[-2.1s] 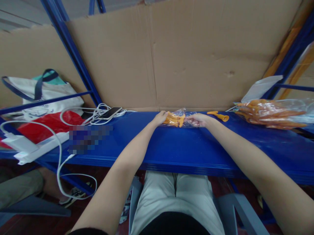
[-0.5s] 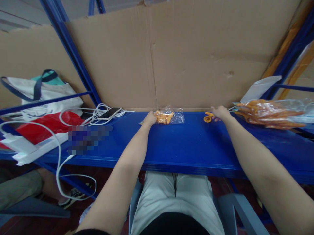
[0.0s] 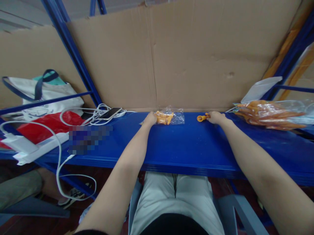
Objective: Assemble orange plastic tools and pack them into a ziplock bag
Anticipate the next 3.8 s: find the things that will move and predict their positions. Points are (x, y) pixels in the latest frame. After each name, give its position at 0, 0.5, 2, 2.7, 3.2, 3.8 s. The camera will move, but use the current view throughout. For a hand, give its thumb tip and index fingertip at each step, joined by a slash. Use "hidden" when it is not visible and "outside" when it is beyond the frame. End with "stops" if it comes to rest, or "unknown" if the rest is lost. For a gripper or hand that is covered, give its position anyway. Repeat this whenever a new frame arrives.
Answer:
clear ziplock bag of orange tools: (167, 117) (167, 118) (168, 118) (174, 119) (175, 120) (176, 120)
orange plastic tool with ring end: (205, 117) hidden (186, 118) (183, 117) (181, 117) hidden
left hand: (154, 115)/(155, 115) (153, 115)/(155, 115) (156, 116)/(157, 116) (161, 115)/(164, 115) (168, 115)/(171, 115) (174, 115)/(175, 115)

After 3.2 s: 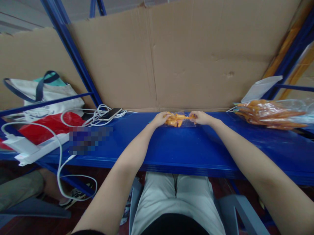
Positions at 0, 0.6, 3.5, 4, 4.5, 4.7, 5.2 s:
right hand: (190, 120)/(189, 118) (189, 120)/(187, 119) (179, 118)/(182, 117) (178, 121)/(180, 120) (178, 120)/(180, 120) (178, 121)/(180, 120) (175, 120)/(181, 119)

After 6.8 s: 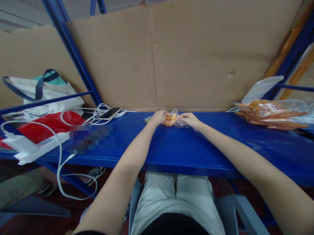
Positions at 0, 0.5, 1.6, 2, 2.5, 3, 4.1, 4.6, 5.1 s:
clear ziplock bag of orange tools: (169, 119) (170, 118) (172, 120) (174, 120) (178, 125) (177, 128) (177, 131) stops
left hand: (165, 114)/(167, 116) (164, 112)/(165, 115) (165, 116)/(166, 118) (172, 115)/(166, 117) (173, 115)/(171, 121) (171, 115)/(170, 115) (166, 121)/(169, 118) (165, 124)/(166, 121) (164, 122)/(166, 123)
right hand: (176, 117)/(179, 120) (180, 117)/(182, 118) (189, 113)/(189, 115) (191, 110)/(196, 108) (186, 113)/(187, 117) (186, 117)/(187, 119) (186, 120)/(186, 118) (190, 122)/(190, 120) (193, 122)/(191, 123)

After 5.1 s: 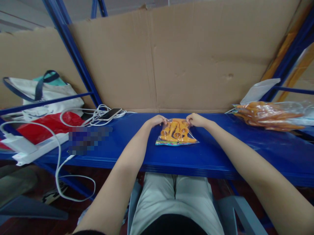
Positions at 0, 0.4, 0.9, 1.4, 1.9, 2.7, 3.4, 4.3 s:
clear ziplock bag of orange tools: (176, 132) (175, 131) (172, 130) (179, 131) (177, 131) (177, 133) (180, 135) (181, 137)
left hand: (163, 124)/(166, 124) (162, 123)/(164, 125) (163, 123)/(164, 125) (164, 123)/(167, 125) (164, 124)/(167, 126) (179, 120)/(181, 116) (185, 123)/(186, 123) (184, 119)/(177, 125)
right hand: (192, 123)/(190, 124) (187, 122)/(189, 126) (185, 120)/(188, 127) (188, 118)/(191, 123) (184, 119)/(178, 117) (175, 121)/(173, 124) (184, 114)/(184, 119) (178, 126)/(184, 127)

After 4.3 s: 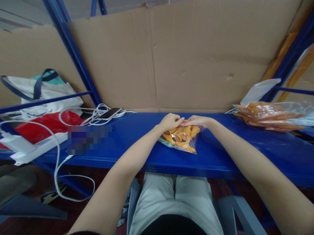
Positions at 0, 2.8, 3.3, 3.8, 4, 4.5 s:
clear ziplock bag of orange tools: (181, 136) hidden (265, 104) stops
left hand: (184, 119)/(177, 125) (171, 115)/(168, 122) (169, 115)/(167, 121) (133, 114)/(125, 108) (123, 117)/(112, 114) (135, 109)/(129, 104)

